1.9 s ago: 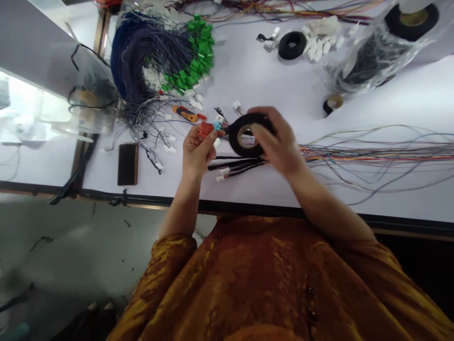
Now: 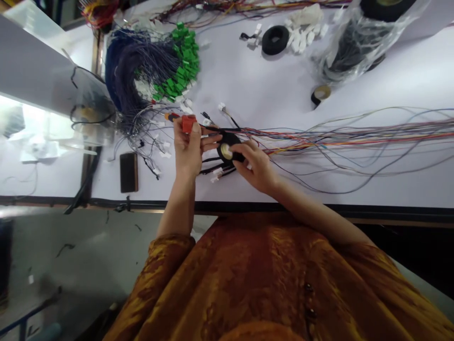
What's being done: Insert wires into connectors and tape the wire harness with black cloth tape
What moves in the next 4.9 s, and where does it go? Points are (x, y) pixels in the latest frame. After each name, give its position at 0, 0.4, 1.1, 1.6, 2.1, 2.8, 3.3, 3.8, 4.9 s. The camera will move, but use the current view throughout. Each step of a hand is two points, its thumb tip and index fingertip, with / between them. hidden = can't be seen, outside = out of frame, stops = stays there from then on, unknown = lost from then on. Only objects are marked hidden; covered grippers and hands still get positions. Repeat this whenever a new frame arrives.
black cloth tape roll: (230, 149) (251, 149) (239, 114) (243, 116) (246, 117) (255, 123) (247, 146) (252, 151) (260, 137)
multicolored wire harness with connectors: (257, 138) (264, 145) (259, 147) (260, 145) (262, 144) (263, 144) (259, 138) (261, 147) (261, 152)
left hand: (194, 121)/(194, 120) (223, 131)/(222, 132) (223, 132)/(223, 131) (212, 123)/(216, 130) (219, 126)/(220, 130) (203, 120)/(218, 130) (235, 110)/(240, 127) (257, 150)/(253, 153) (247, 140)/(248, 139)
right hand: (236, 169)/(226, 159) (260, 146)/(251, 130) (232, 118)/(239, 113) unknown

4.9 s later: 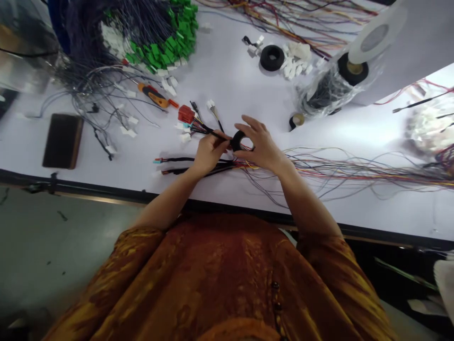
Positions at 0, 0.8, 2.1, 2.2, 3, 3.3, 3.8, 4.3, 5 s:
black cloth tape roll: (242, 142) hidden (253, 126) stops
multicolored wire harness with connectors: (240, 157) (233, 145) (228, 152) (227, 152) (228, 156) (228, 157) (226, 155) (224, 154) (219, 155)
left hand: (229, 142)/(230, 141) (223, 138)/(220, 140) (219, 141)/(226, 144) (220, 141)/(226, 146) (221, 145)/(217, 151) (226, 150)/(223, 153) (211, 143)/(207, 147) (214, 144)/(209, 147) (214, 152)/(212, 145)
right hand: (237, 152)/(235, 131) (223, 145)/(224, 153) (226, 153)/(224, 154) (227, 153)/(225, 154) (229, 159)/(230, 161) (226, 159)/(229, 160) (337, 176)/(337, 168) (372, 169)/(374, 173) (219, 156)/(219, 161)

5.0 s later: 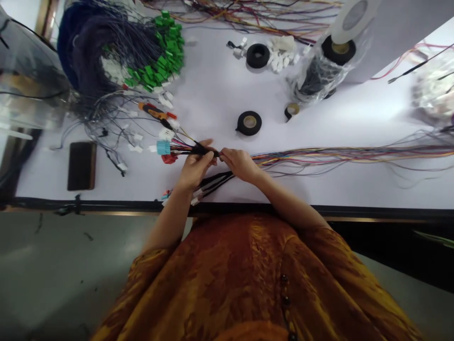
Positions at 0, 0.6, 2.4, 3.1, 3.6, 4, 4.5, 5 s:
black cloth tape roll: (249, 123) (239, 127) (229, 132) (224, 141) (228, 148) (228, 145) (226, 161) (215, 160)
multicolored wire harness with connectors: (220, 155) (223, 159) (228, 159) (232, 162) (238, 155) (237, 162) (240, 159) (241, 166)
left hand: (215, 153)/(212, 147) (214, 152)/(211, 152) (219, 156)/(216, 158) (223, 161)/(221, 159) (228, 147)/(218, 147) (233, 165)/(230, 163) (232, 149)/(224, 149) (235, 173)/(239, 174)
right hand: (221, 157)/(222, 162) (246, 126)/(248, 119) (228, 129)/(224, 127) (225, 136)/(227, 134) (222, 181)/(216, 176) (228, 142)/(230, 139) (223, 186)/(227, 162) (220, 160)/(220, 153)

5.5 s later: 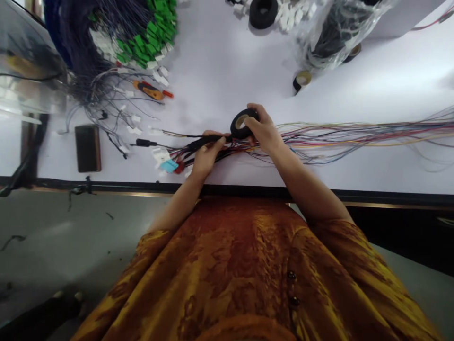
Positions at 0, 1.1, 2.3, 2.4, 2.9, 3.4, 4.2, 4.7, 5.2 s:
black cloth tape roll: (245, 124) (229, 119) stops
multicolored wire harness with connectors: (234, 142) (233, 142) (231, 140) (230, 142) (231, 144) (229, 140) (229, 131) (231, 134) (233, 137)
left hand: (226, 139)/(222, 137) (228, 141)/(223, 138) (228, 151)/(225, 141) (230, 157)/(224, 151) (224, 139)/(222, 142) (226, 135)/(220, 134) (210, 126)/(212, 126) (212, 129)/(213, 130) (210, 130)/(213, 131)
right hand: (244, 118)/(245, 108) (236, 149)/(238, 142) (235, 143)/(235, 143) (236, 144)/(235, 142) (231, 145)/(235, 149) (228, 136)/(232, 143) (380, 115)/(381, 124) (333, 129)/(329, 123) (299, 135)/(301, 141)

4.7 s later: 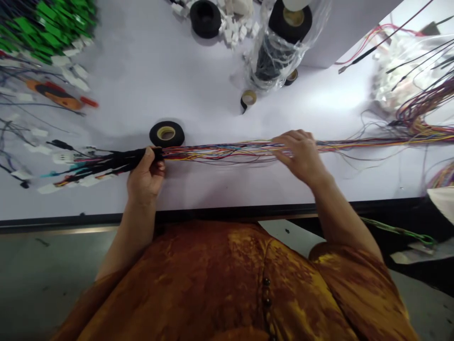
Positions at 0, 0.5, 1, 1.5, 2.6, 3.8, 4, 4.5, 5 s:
multicolored wire harness with connectors: (177, 152) (179, 156) (179, 157) (182, 156) (181, 154) (176, 151) (172, 153) (165, 160) (164, 159)
left hand: (152, 148)/(152, 150) (151, 149)/(152, 151) (151, 174)/(152, 180) (162, 160)/(152, 167) (162, 163)/(147, 142) (142, 156)/(150, 140) (143, 154)/(154, 140) (154, 158)/(156, 161) (154, 153)/(157, 154)
right hand: (274, 151)/(272, 144) (250, 152)/(253, 157) (265, 151)/(262, 149) (248, 152)/(249, 155) (259, 160)/(266, 131) (190, 153)/(191, 150) (179, 161)/(183, 156) (171, 164)/(180, 161) (164, 162)/(175, 164)

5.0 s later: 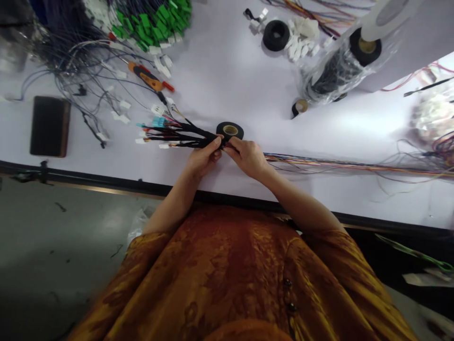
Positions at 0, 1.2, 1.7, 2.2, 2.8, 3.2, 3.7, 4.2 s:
black cloth tape roll: (230, 132) (230, 132) (228, 125) (238, 118) (230, 168) (224, 143) (226, 169) (229, 130)
multicolored wire harness with connectors: (224, 145) (228, 142) (229, 144) (227, 145) (233, 152) (235, 155) (229, 148) (229, 151)
left hand: (222, 137)/(219, 139) (217, 134)/(213, 135) (220, 142)/(217, 139) (219, 140)/(217, 141) (223, 151)/(220, 147) (228, 158)/(224, 153) (222, 140)/(217, 141) (228, 146)/(225, 143)
right hand: (224, 148)/(229, 152) (312, 135)/(309, 128) (230, 122)/(228, 132) (235, 126)/(231, 118) (248, 144)/(243, 140) (218, 157)/(222, 159) (231, 165)/(219, 156) (227, 153)/(230, 142)

